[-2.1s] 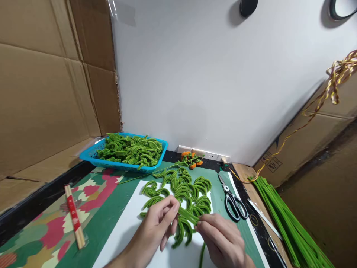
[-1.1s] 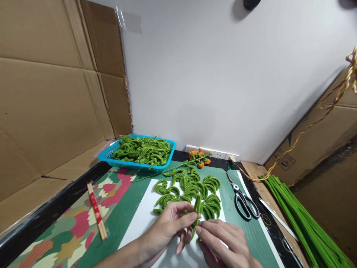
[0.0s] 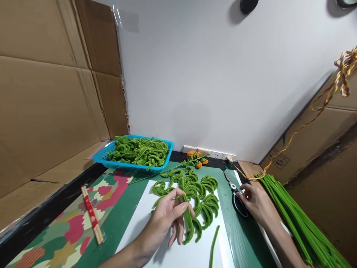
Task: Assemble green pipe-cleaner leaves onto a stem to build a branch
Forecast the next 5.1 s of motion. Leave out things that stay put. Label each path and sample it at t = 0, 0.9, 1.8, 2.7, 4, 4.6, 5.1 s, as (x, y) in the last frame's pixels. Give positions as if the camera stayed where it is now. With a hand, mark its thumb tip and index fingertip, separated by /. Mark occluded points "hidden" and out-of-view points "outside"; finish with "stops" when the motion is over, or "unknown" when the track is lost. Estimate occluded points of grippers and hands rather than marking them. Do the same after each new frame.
black and white scissors: (237, 194) (236, 177) (207, 202) (208, 201) (211, 210) (211, 213) (211, 213)
small bunch of green pipe-cleaner pieces: (186, 209) (180, 208) (173, 202) (174, 201) (183, 214) (183, 219) (184, 219)
left hand: (190, 200)/(185, 203) (185, 193)/(186, 203) (178, 189)/(178, 201) (181, 189)/(180, 192) (193, 202)/(189, 207) (195, 205)/(191, 212) (197, 203)/(192, 211)
right hand: (238, 191)/(238, 192) (241, 186)/(244, 173) (219, 211)/(212, 194) (220, 210)/(216, 194) (223, 215)/(212, 198) (221, 219)/(210, 201) (220, 220)/(210, 202)

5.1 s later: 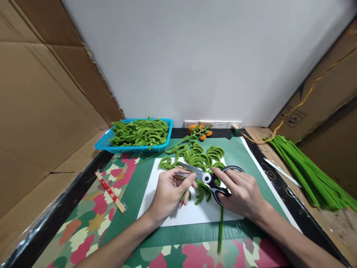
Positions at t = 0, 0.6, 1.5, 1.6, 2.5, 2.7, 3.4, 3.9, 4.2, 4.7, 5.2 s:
black and white scissors: (212, 180) (213, 179) (212, 181) (214, 181) (215, 183) (214, 179) (240, 154) (243, 157) (242, 158) (241, 159) (239, 161)
small bunch of green pipe-cleaner pieces: (187, 188) (186, 190) (186, 187) (187, 188) (189, 188) (189, 185) (188, 187) (190, 193) (191, 194) (190, 189) (192, 191)
left hand: (197, 174)/(194, 180) (198, 173)/(195, 178) (197, 173)/(191, 179) (197, 174)/(192, 180) (201, 176)/(192, 189) (199, 174)/(193, 180) (203, 183)/(202, 182) (204, 191)/(204, 192) (203, 192)/(205, 194) (202, 184)/(205, 184) (207, 187)/(205, 163)
right hand: (223, 184)/(211, 171) (226, 183)/(213, 170) (226, 185)/(213, 172) (226, 184)/(213, 172) (229, 184)/(214, 173) (228, 181)/(214, 171) (243, 161)/(241, 153) (248, 163)/(247, 155) (249, 164)/(249, 149) (246, 164)/(243, 157) (221, 182)/(215, 177)

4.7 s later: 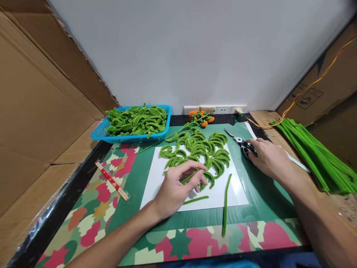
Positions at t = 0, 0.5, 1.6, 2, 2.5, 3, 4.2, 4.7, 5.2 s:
small bunch of green pipe-cleaner pieces: (191, 177) (192, 179) (200, 175) (201, 175) (202, 175) (203, 174) (197, 195) (199, 199) (201, 184)
short green pipe-cleaner piece: (196, 199) (196, 199) (196, 199) (196, 199) (196, 199) (196, 199) (196, 199) (194, 209) (193, 210)
left hand: (203, 171)/(206, 171) (208, 174)/(205, 151) (209, 178)/(209, 177) (209, 174)/(206, 178) (207, 173)/(204, 178) (209, 174)/(205, 177) (194, 200)/(180, 203) (188, 203)/(187, 205) (198, 188)/(199, 188)
right hand: (249, 150)/(246, 143) (223, 169)/(217, 165) (216, 179)/(214, 180) (219, 177)/(218, 182) (220, 175)/(218, 180) (221, 173)/(219, 177) (215, 194)/(218, 199) (207, 201)/(215, 204) (208, 190)/(201, 186)

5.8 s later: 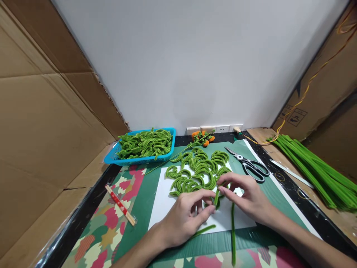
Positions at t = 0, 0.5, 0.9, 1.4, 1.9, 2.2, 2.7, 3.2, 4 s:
small bunch of green pipe-cleaner pieces: (217, 197) (215, 200) (215, 198) (218, 205) (217, 203) (216, 200) (214, 195) stops
left hand: (214, 209)/(217, 200) (218, 215)/(216, 211) (211, 199)/(211, 203) (214, 204)/(215, 201) (218, 212)/(218, 193) (215, 204)/(218, 197) (214, 195)/(212, 196) (212, 196)/(212, 195) (213, 193)/(211, 189)
right hand: (220, 188)/(217, 187) (220, 195)/(215, 195) (221, 201)/(216, 201) (222, 216)/(218, 218) (220, 203)/(223, 211) (222, 202)/(222, 211) (220, 201)/(215, 202) (221, 200)/(220, 202) (219, 201)/(216, 203)

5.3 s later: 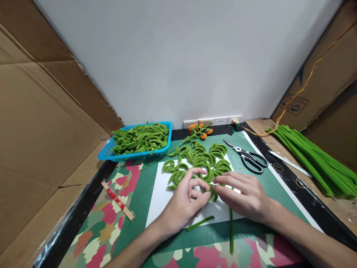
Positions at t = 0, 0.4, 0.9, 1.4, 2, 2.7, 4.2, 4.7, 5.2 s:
small bunch of green pipe-cleaner pieces: (211, 189) (211, 189) (213, 191) (212, 192) (210, 190) (211, 197) (213, 194) (213, 188) (213, 189)
left hand: (212, 193)/(205, 175) (210, 186)/(207, 189) (211, 189)/(210, 191) (215, 194)/(209, 193) (213, 192)/(209, 193) (214, 197)/(210, 200) (209, 195)/(212, 197) (204, 195)/(214, 191) (209, 189)/(214, 196)
right hand: (222, 190)/(215, 191) (222, 191)/(216, 192) (220, 191)/(216, 193) (219, 191)/(215, 193) (212, 194)/(214, 195) (222, 200)/(211, 200) (220, 197)/(213, 195) (211, 183)/(222, 199) (214, 187)/(218, 196)

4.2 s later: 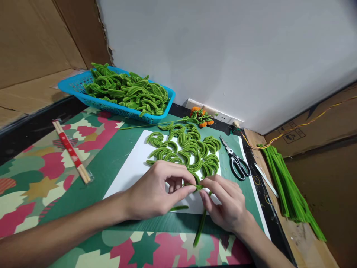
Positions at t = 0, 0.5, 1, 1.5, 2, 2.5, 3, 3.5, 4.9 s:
left hand: (195, 186)/(196, 190) (189, 184)/(203, 185) (197, 180)/(199, 188) (195, 182)/(200, 187) (189, 184)/(203, 187) (205, 191)/(194, 201) (188, 187)/(206, 190) (203, 178)/(195, 188) (194, 185)/(194, 191)
right hand: (204, 192)/(198, 188) (202, 174)/(205, 194) (203, 180)/(202, 190) (203, 183)/(203, 192) (202, 175)/(209, 189) (206, 190)/(202, 199) (203, 175)/(209, 191) (200, 181)/(202, 190) (207, 183)/(205, 191)

